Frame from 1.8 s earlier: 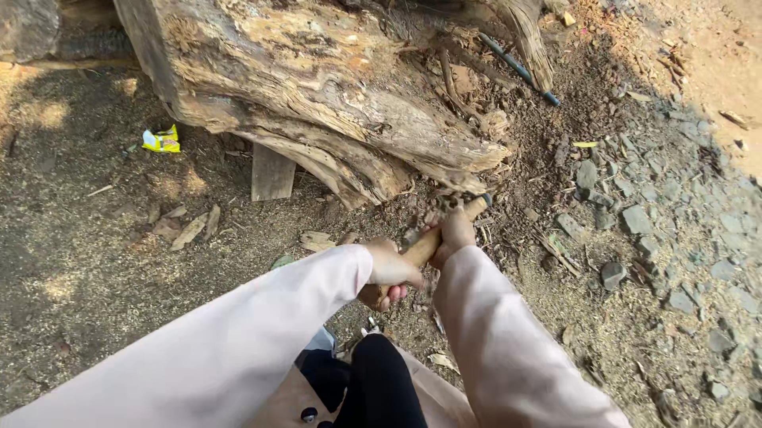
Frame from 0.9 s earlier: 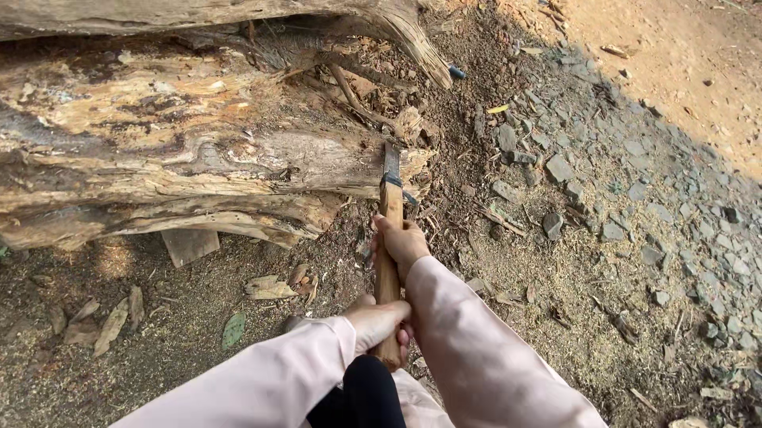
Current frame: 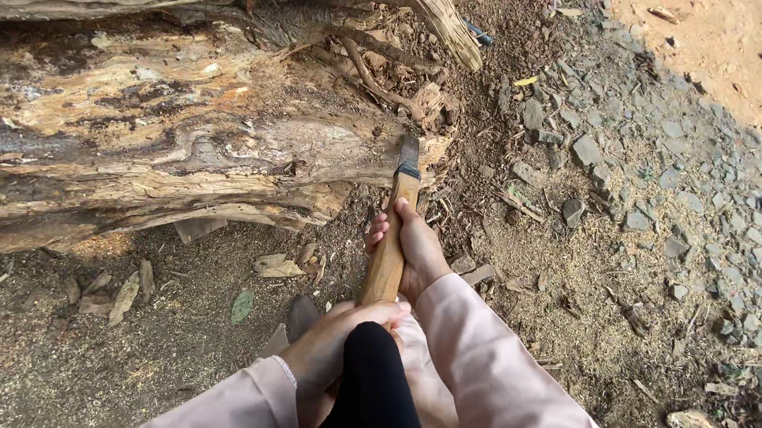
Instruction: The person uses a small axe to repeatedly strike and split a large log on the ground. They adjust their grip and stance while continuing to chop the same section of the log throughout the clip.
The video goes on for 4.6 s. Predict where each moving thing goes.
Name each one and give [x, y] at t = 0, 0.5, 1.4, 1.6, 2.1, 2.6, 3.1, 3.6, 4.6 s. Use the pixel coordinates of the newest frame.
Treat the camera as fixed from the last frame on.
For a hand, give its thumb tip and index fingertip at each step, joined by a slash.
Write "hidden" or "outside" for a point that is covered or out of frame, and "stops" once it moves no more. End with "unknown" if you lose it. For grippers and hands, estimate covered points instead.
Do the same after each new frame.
small axe with wooden handle: [392, 238] [399, 242] [414, 241] [423, 244] [420, 255] [433, 258] [415, 267] [416, 249] [464, 243]
left hand: [415, 298]/[398, 323] [399, 273]/[395, 335] [409, 267]/[418, 303] [418, 264]/[424, 301] [428, 279]/[426, 317] [441, 283]/[448, 327] [415, 292]/[433, 337] [411, 267]/[428, 310] [492, 257]/[492, 292]
right hand: [398, 198]/[386, 214] [405, 199]/[395, 217] [427, 194]/[412, 209] [436, 190]/[422, 204] [428, 202]/[412, 212] [436, 211]/[425, 221] [420, 213]/[409, 229] [418, 195]/[407, 211] [457, 180]/[440, 190]

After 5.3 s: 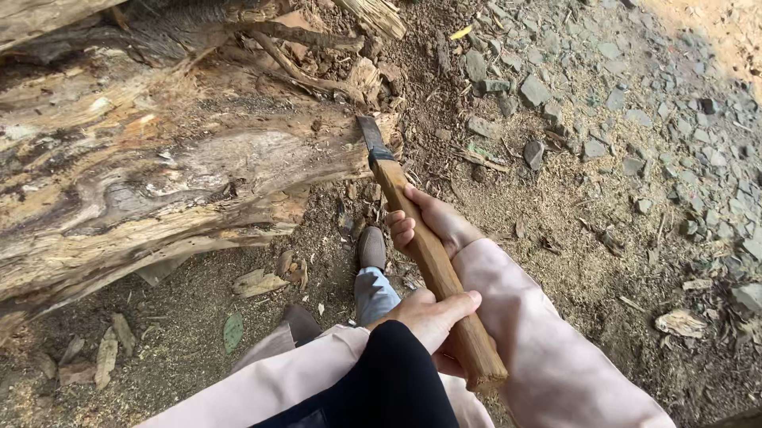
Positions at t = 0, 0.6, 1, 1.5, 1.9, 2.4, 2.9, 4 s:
small axe with wooden handle: [426, 247] [409, 247] [426, 242] [401, 219] [400, 216] [432, 220] [420, 216] [403, 297]
left hand: [472, 300]/[470, 321] [449, 300]/[453, 321] [468, 287]/[464, 300] [434, 248]/[422, 265] [432, 252]/[413, 268] [439, 247]/[432, 263] [424, 258]/[417, 266] [417, 359]/[404, 341]
right hand: [405, 188]/[393, 207] [394, 189]/[384, 212] [413, 172]/[397, 195] [382, 164]/[366, 179] [386, 163]/[370, 176] [441, 164]/[422, 173] [431, 160]/[411, 176] [387, 249]/[391, 263]

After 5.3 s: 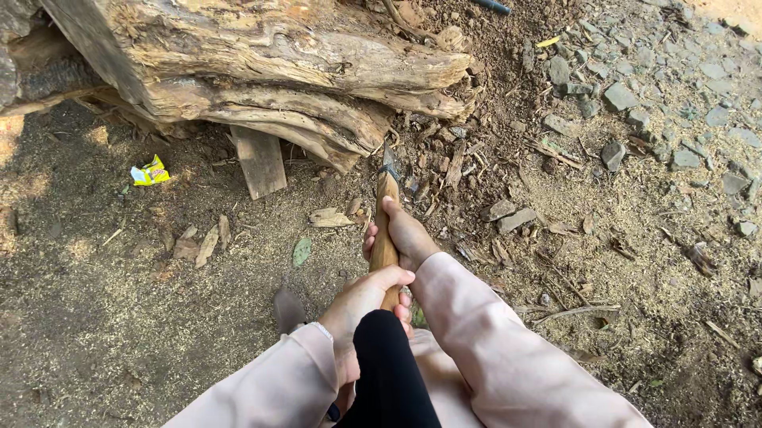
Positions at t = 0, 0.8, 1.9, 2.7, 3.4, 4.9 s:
small axe with wooden handle: [385, 238] [340, 209] [356, 216] [366, 222] [380, 204] [363, 233]
left hand: [409, 273]/[401, 291] [340, 228]/[333, 244] [348, 235]/[343, 253] [363, 254]/[359, 268] [380, 205]/[378, 229] [359, 252]/[355, 271]
right hand: [386, 198]/[379, 214] [364, 178]/[350, 189] [368, 189]/[375, 194] [379, 208]/[359, 219] [390, 187]/[377, 205] [379, 211]/[388, 215]

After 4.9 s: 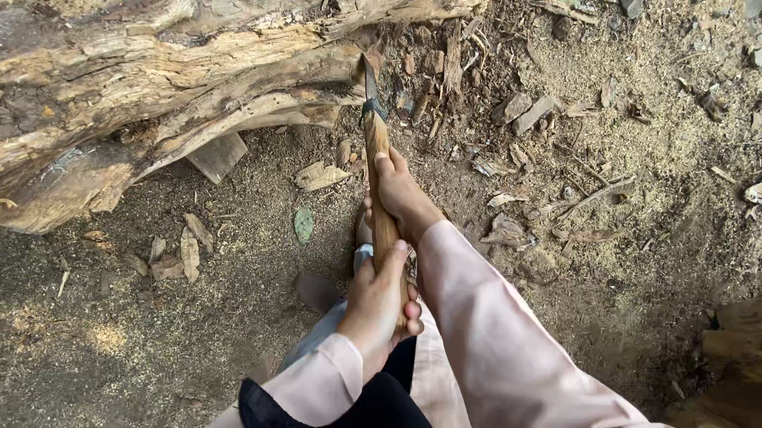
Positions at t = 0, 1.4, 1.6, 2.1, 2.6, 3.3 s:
small axe with wooden handle: [382, 196] [291, 263] [244, 283] [136, 379] [101, 319] outside
left hand: [403, 241]/[400, 259] [303, 325]/[309, 331] [240, 376]/[249, 384] outside unknown
right hand: [385, 154]/[391, 150] [293, 144]/[267, 179] [249, 126]/[209, 167] [138, 117]/[91, 171] [87, 69]/[42, 111] outside

